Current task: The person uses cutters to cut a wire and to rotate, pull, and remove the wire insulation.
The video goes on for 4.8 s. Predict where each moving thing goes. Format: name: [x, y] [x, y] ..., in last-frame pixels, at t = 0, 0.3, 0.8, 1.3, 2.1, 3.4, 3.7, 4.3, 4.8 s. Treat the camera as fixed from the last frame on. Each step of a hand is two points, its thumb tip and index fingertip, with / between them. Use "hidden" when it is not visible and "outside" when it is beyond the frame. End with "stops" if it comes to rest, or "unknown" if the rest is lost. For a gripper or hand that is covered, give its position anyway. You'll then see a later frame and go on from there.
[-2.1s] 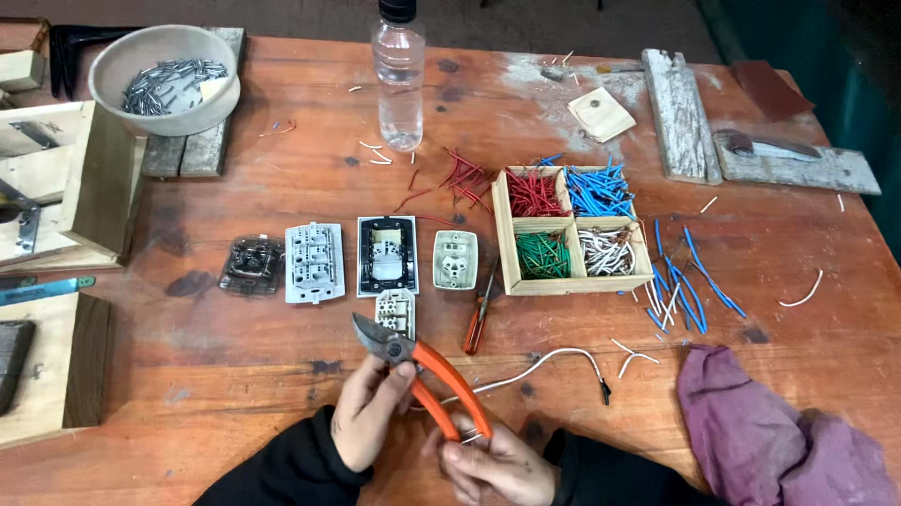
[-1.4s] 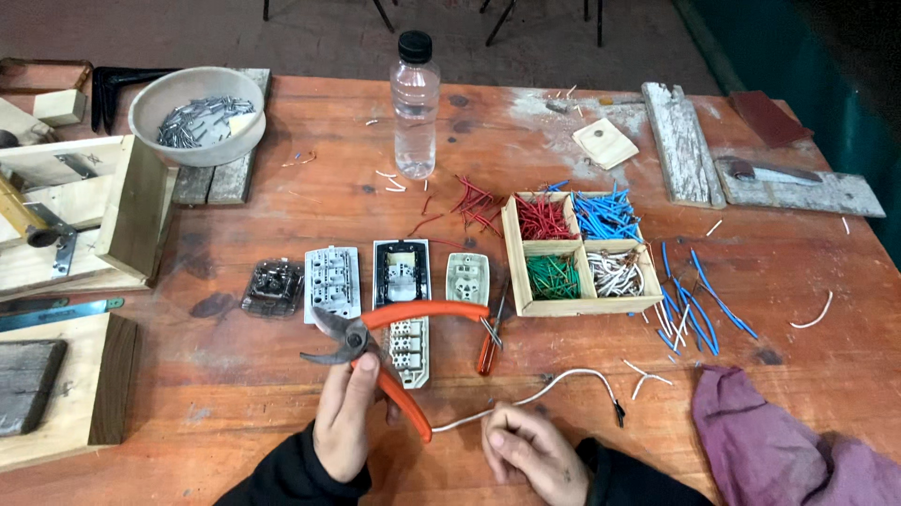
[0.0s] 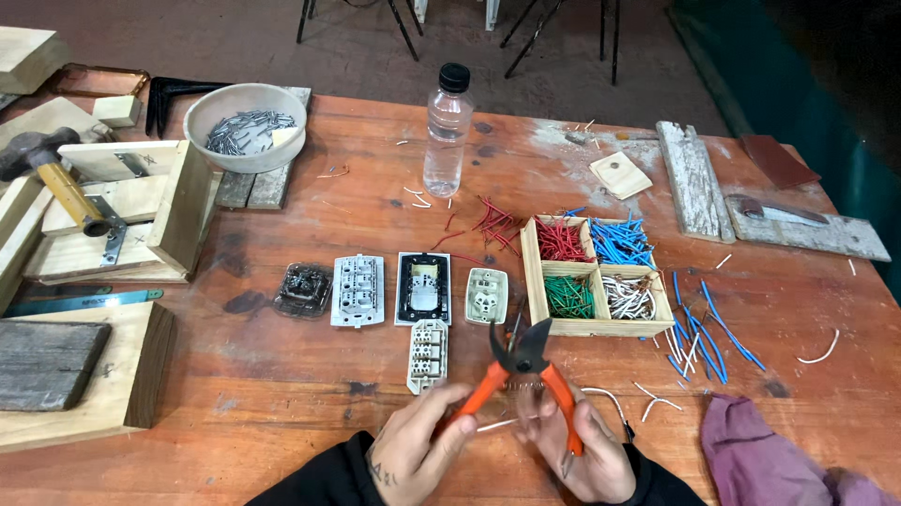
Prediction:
orange-handled cutters: [524, 379] [537, 394] [569, 384] [551, 385] [546, 390] [548, 404] [567, 412] [566, 422] [639, 381]
left hand: [469, 419]/[473, 391] [481, 429]/[498, 415] [494, 457]/[489, 446] outside/[506, 424] [511, 477]/[496, 456] [533, 494]/[537, 473] [523, 484]/[534, 472] [522, 484]/[514, 504] [479, 443]/[468, 411]
right hand: [583, 404]/[549, 421] [535, 451]/[496, 386] [582, 406]/[535, 375] [570, 411]/[516, 373] [561, 416]/[511, 377] [546, 444]/[508, 388] [549, 441]/[530, 396] [536, 442]/[529, 424] [641, 399]/[599, 389]

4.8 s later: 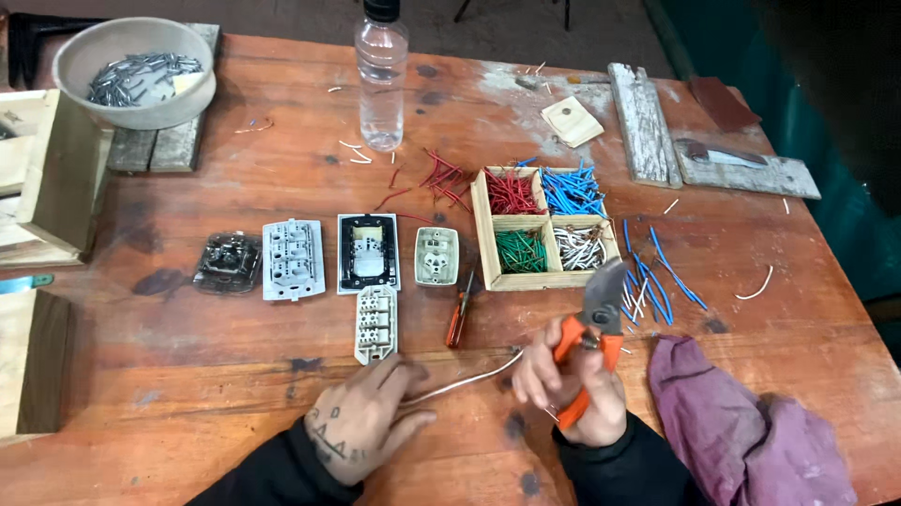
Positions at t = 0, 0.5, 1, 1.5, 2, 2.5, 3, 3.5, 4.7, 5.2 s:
orange-handled cutters: [590, 339] [580, 336] [586, 331] [577, 326] [588, 327] [585, 336] [571, 342] [541, 361] [588, 347] [511, 390]
white wire: [476, 378] [480, 373] [418, 371] [411, 410] [412, 417] [370, 424] [391, 395] [409, 370] [467, 340] [466, 308]
left hand: [434, 413]/[422, 381] [431, 397]/[428, 393] [340, 350]/[347, 358] [353, 351]/[363, 365] [357, 352]/[367, 366] [345, 346]/[357, 359] [452, 494]/[473, 486] [399, 384]/[433, 367] [420, 400]/[413, 390] [398, 387]/[393, 377]
right hand: [592, 358]/[551, 350] [576, 356]/[539, 345] [592, 351]/[547, 340] [601, 355]/[536, 312] [604, 351]/[539, 310] [583, 349]/[546, 346] [565, 362]/[534, 349] [527, 382]/[501, 373] [574, 369]/[541, 345] [494, 419]/[481, 412]

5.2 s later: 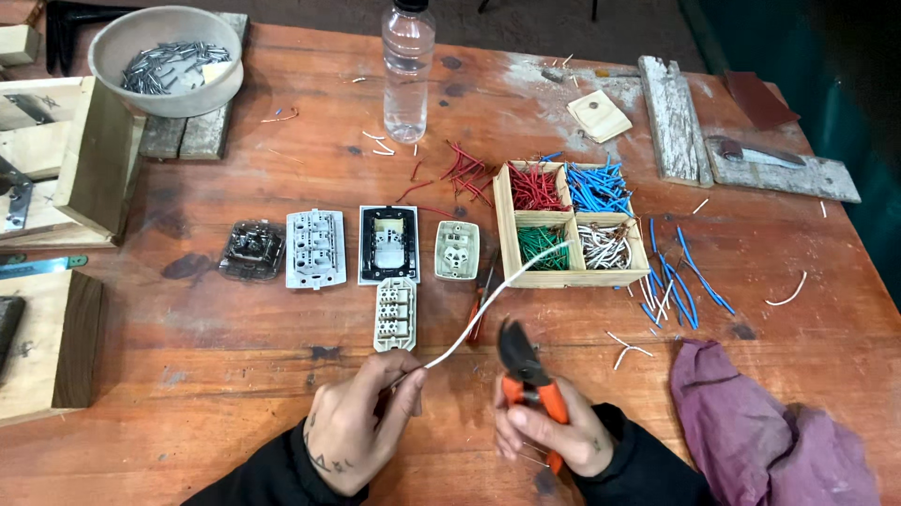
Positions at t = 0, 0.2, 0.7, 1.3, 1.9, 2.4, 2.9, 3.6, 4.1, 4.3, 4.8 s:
orange-handled cutters: [531, 389] [538, 390] [506, 394] [504, 395] [526, 392] [621, 322] [626, 333] [775, 333] [663, 333] [618, 336] [606, 330]
white wire: [487, 304] [483, 286] [493, 322] [489, 337] [427, 340] [427, 340] [427, 340] [427, 340] [427, 329] [426, 335] [441, 365]
white wire offcut with black end: hidden hidden hidden hidden [456, 382] [485, 424] [524, 417] [618, 317] [685, 245] stops
left hand: [417, 380]/[412, 370] [410, 376]/[408, 367] [421, 385]/[420, 368] [417, 389]/[434, 382] [422, 391]/[431, 376] [462, 430]/[469, 420] [489, 464]/[507, 444] [581, 391]/[609, 349] [433, 380]/[440, 376] [425, 380]/[428, 384] [410, 380]/[412, 382]
right hand: [513, 418]/[499, 410] [524, 427]/[502, 409] [489, 428]/[479, 396] [487, 424]/[486, 404] [526, 430]/[482, 386] [621, 335]/[582, 332] [649, 346]/[580, 312] [796, 357]/[723, 290] [679, 359]/[610, 314] [633, 360]/[574, 321] [614, 348]/[563, 310]

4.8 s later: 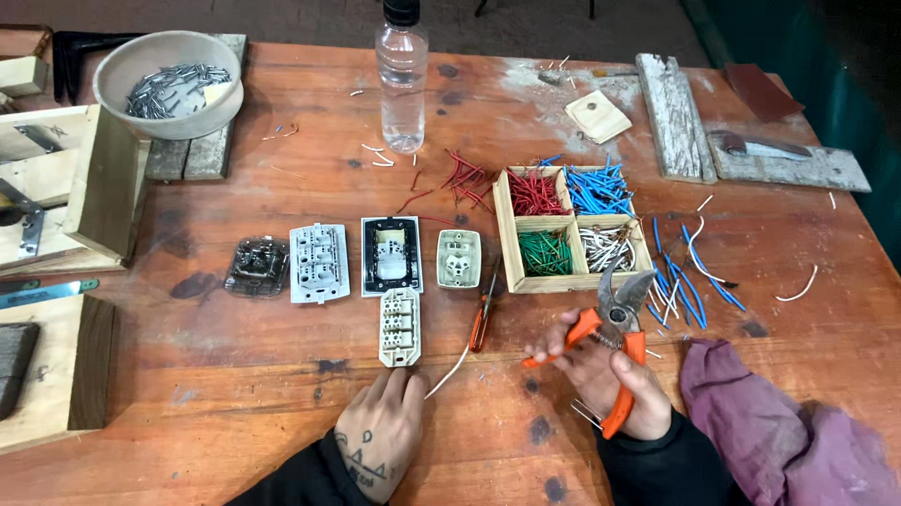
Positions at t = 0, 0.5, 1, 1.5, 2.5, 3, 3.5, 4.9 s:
orange-handled cutters: [610, 340] [574, 347] [524, 402] [510, 404] [504, 410] [506, 409] [508, 413] [507, 419]
left hand: [416, 392]/[419, 395] [417, 399]/[431, 414] [424, 398]/[437, 385] [433, 400]/[443, 392] [445, 404]/[443, 388] [444, 407]/[448, 398] [442, 411]/[448, 417] [448, 416]/[447, 410]
right hand: [619, 358]/[565, 321] [580, 369]/[534, 330] [506, 430]/[504, 368] [494, 426]/[497, 374] [496, 435]/[497, 378] [501, 433]/[496, 381] [502, 436]/[497, 380] [503, 439]/[501, 387]

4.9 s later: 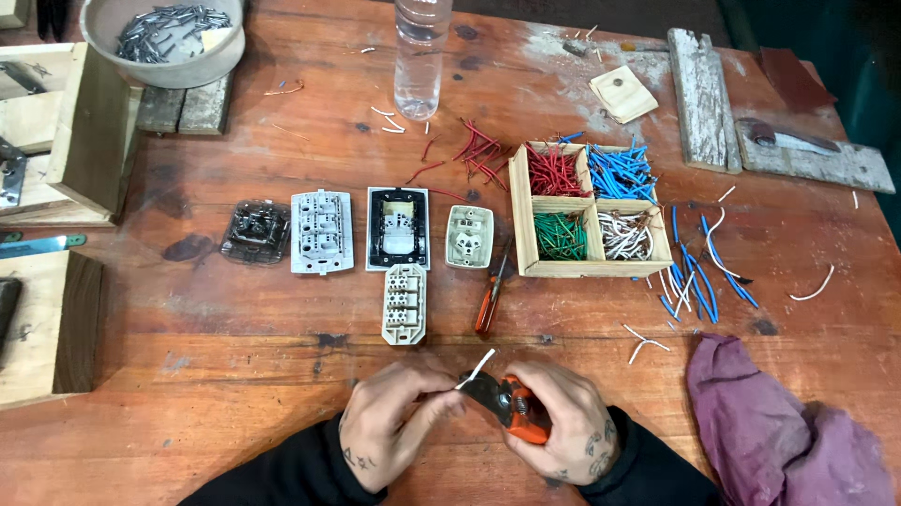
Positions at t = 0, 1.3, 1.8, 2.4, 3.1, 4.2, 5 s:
orange-handled cutters: [512, 403] [516, 404] [564, 380] [552, 387] [578, 373] [636, 351] [747, 314]
white wire: [472, 374] [472, 380] [467, 386] [479, 395] [483, 399] [481, 397] [447, 364]
short white insulation piece: hidden hidden hidden hidden [516, 382] [564, 347] hidden
left hand: [456, 400]/[455, 393] [461, 410]/[461, 408] [461, 403]/[457, 409] [467, 411]/[460, 409] [468, 415]/[460, 415] [467, 413]/[464, 407] [438, 378]/[458, 375]
right hand: [506, 422]/[508, 371] [515, 425]/[513, 374] [531, 387]/[532, 344] [515, 389]/[514, 383] [531, 383]/[537, 366] [584, 350]/[596, 331] [700, 310]/[716, 288]

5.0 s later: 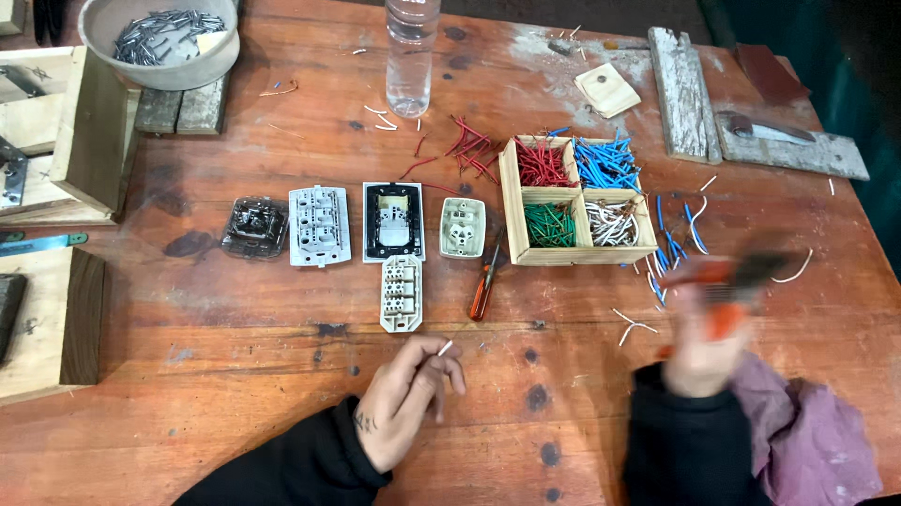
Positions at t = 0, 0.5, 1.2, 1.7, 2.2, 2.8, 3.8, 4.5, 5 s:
orange-handled cutters: [726, 292] [512, 366] [506, 380] [508, 384] [512, 396] [510, 394] [515, 406] stops
white wire: [445, 349] [454, 341] [466, 349] [467, 354] [473, 375] stops
left hand: [436, 362]/[455, 360] [442, 356]/[442, 367] [452, 369]/[447, 382] [447, 376]/[458, 373] [454, 387]/[465, 404] [458, 390]/[453, 388] [455, 388]/[476, 401] [457, 392]/[479, 399] [453, 393]/[471, 402]
right hand: [683, 290]/[697, 270] [494, 376]/[509, 340] [497, 392]/[499, 361] [489, 392]/[499, 364] [499, 398]/[498, 371] [505, 398]/[504, 371] [492, 421]/[499, 398] [496, 427]/[481, 403] [498, 430]/[478, 397]

